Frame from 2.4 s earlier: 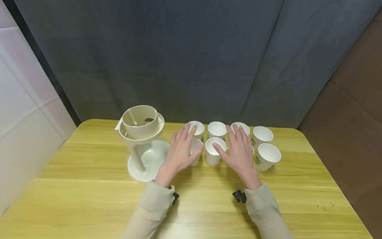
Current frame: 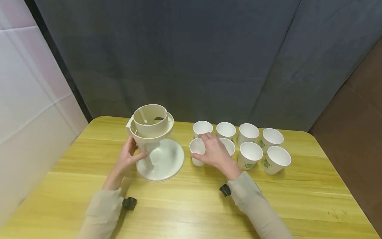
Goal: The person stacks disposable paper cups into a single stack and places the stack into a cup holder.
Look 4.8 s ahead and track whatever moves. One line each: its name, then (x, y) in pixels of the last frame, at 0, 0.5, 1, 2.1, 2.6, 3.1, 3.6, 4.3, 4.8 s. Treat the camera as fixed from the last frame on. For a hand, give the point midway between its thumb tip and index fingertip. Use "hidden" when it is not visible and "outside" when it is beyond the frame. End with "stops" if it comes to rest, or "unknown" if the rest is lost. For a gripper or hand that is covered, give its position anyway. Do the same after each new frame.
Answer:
white paper cup: (198, 151) (197, 153) (199, 161) (209, 176) (212, 178) stops
left hand: (138, 140) (138, 141) (138, 143) (138, 145) (136, 150) (139, 168) (176, 173) (197, 174) (202, 175)
right hand: (187, 146) (187, 149) (187, 157) (198, 172) (203, 169) (226, 161) (253, 156) (269, 152) (268, 153)

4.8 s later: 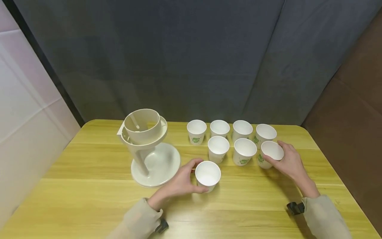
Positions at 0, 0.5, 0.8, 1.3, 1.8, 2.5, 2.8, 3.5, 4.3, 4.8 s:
white paper cup: (208, 175) (208, 175) (208, 175) (208, 176) (208, 176) (207, 176) (206, 178) (206, 187) stops
white paper cup with green logo: (270, 153) (271, 154) (270, 158) (267, 166) (259, 171) (228, 163) (214, 160) (207, 168) (206, 172) (207, 173)
right hand: (262, 149) (261, 151) (261, 153) (258, 163) (250, 168) (221, 161) (207, 159) (198, 168) (198, 174) (205, 169)

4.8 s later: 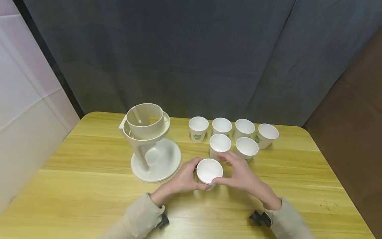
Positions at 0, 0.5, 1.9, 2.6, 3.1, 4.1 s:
white paper cup: (209, 183) (210, 182) hidden (209, 182) (210, 182) (207, 176)
white paper cup with green logo: (247, 149) (247, 149) (245, 149) (249, 158) (246, 165) (224, 155)
right hand: (206, 167) (229, 155) (237, 146) (240, 155) (237, 163) (217, 156)

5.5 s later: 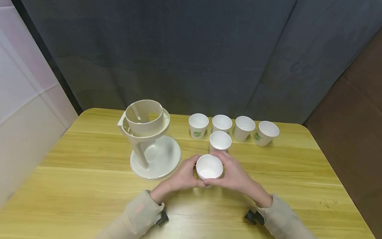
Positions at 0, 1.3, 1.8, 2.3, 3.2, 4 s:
white paper cup: (220, 142) (220, 142) (220, 142) (220, 142) (226, 144) (235, 148)
right hand: (198, 167) (218, 140) (212, 140) (211, 141) (217, 143) (227, 146)

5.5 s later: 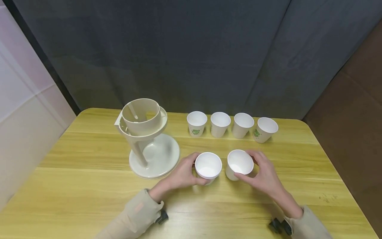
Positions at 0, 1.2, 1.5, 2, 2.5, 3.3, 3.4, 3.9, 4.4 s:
white paper cup: (239, 164) (236, 153) (222, 151) (212, 157) (209, 162) (208, 165) stops
right hand: (231, 164) (229, 153) (214, 151) (203, 157) (200, 162) (199, 164) (200, 164) (211, 158) (231, 152)

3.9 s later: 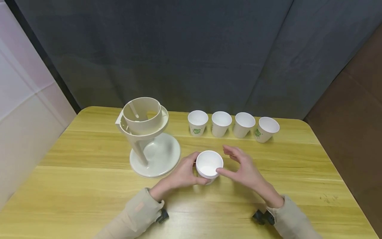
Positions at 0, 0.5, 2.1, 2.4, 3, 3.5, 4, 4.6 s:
right hand: (212, 158) (232, 151) (271, 135) (268, 130) (263, 126) (260, 124) (258, 125) (259, 130)

